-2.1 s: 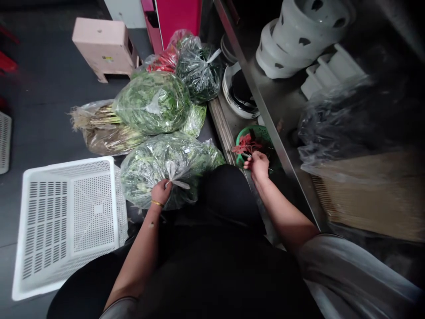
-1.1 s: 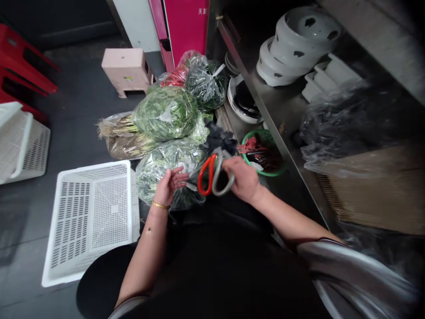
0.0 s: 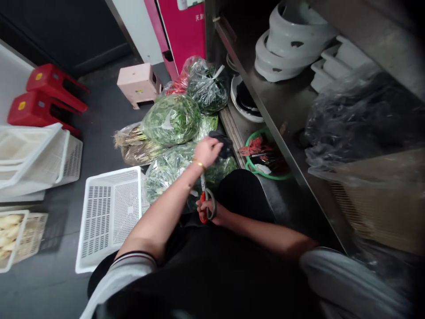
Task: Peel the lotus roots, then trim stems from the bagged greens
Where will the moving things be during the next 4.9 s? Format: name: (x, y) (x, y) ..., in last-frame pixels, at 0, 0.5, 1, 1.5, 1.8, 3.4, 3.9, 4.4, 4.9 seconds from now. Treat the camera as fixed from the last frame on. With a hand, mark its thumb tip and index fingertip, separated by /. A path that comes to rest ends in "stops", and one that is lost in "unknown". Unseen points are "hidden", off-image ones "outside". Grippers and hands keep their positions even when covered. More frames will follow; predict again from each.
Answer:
red and grey scissors: (205, 197) (204, 192) (199, 211) (202, 204) (203, 203) (202, 202) (203, 202) (202, 204) (196, 206)
clear bag of broccolini: (176, 173) (176, 173) (177, 187) stops
left hand: (222, 147)/(220, 152) (163, 185)/(166, 183) (185, 191)/(186, 190) (182, 188)/(184, 190) (182, 189)/(184, 191) (182, 190)/(184, 192) (181, 190)/(183, 192) stops
right hand: (199, 207)/(200, 203) (201, 209)/(203, 209) (200, 209)/(205, 227) (202, 200)/(209, 217) (202, 201)/(210, 216) (201, 201)/(212, 213) (203, 201)/(212, 214) (199, 205)/(209, 216) (196, 201)/(201, 219)

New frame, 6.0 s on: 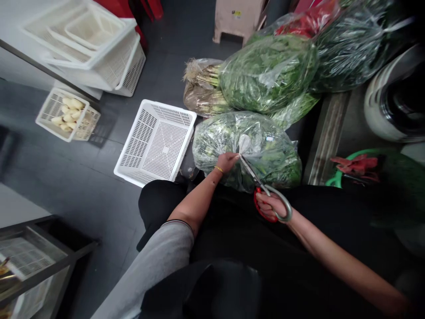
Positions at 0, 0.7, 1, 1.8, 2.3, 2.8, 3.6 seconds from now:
red and grey scissors: (262, 187) (269, 186) (261, 184) hidden hidden (365, 212) (365, 212)
right hand: (256, 194)/(265, 205) (265, 194)/(269, 204) (254, 190)/(260, 200) unknown

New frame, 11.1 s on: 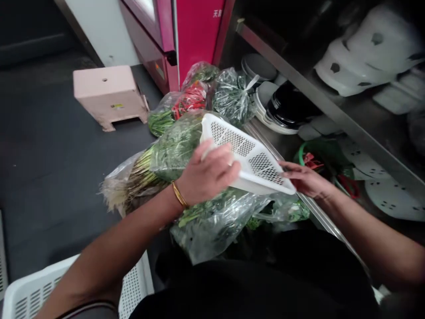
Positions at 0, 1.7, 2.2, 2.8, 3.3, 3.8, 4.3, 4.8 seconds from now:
clear bag of broccolini: (216, 222) (216, 222) (237, 219) (247, 216) stops
small white perforated tray: (247, 158) (377, 176) (392, 199) stops
small cream plastic basket: (219, 152) outside stops
left hand: (228, 185)/(238, 171) (205, 254)/(206, 264) outside/(258, 298) outside unknown

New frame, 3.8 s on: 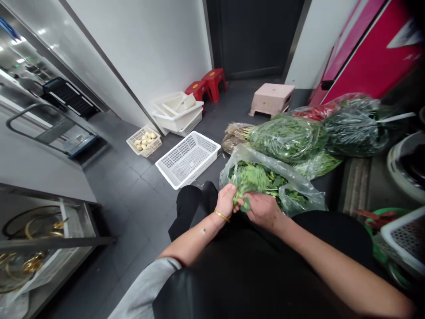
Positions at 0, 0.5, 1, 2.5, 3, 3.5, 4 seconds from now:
broccolini stalk: (244, 184) (234, 175) (234, 183) (246, 174) (244, 175) (239, 181) (245, 173)
left hand: (238, 182)/(237, 191) (243, 187)/(240, 195) (223, 175)/(232, 190) (243, 179)/(245, 189) (240, 175)/(247, 189) (239, 176)/(243, 190) (247, 184)/(242, 189)
right hand: (238, 197)/(240, 199) (248, 198)/(246, 204) (241, 200)/(244, 201) (253, 190)/(255, 189) (252, 208)/(254, 204) (247, 199)/(246, 205) (244, 177)/(248, 183)

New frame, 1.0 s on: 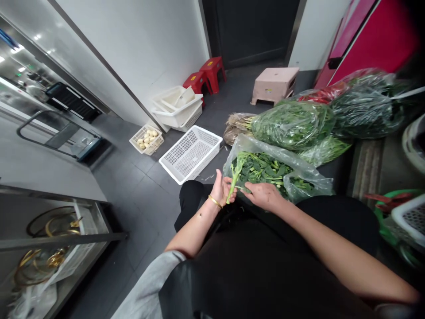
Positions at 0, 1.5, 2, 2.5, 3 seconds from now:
broccolini stalk: (235, 177) (245, 167) (244, 168) (239, 175) (245, 167)
left hand: (223, 170)/(233, 185) (243, 173)/(245, 182) (240, 169)/(247, 182) (239, 170)/(243, 183) (247, 178)/(243, 183)
right hand: (243, 193)/(247, 195) (253, 183)/(256, 182) (253, 201)/(256, 197) (248, 192)/(248, 198) (244, 171)/(249, 176)

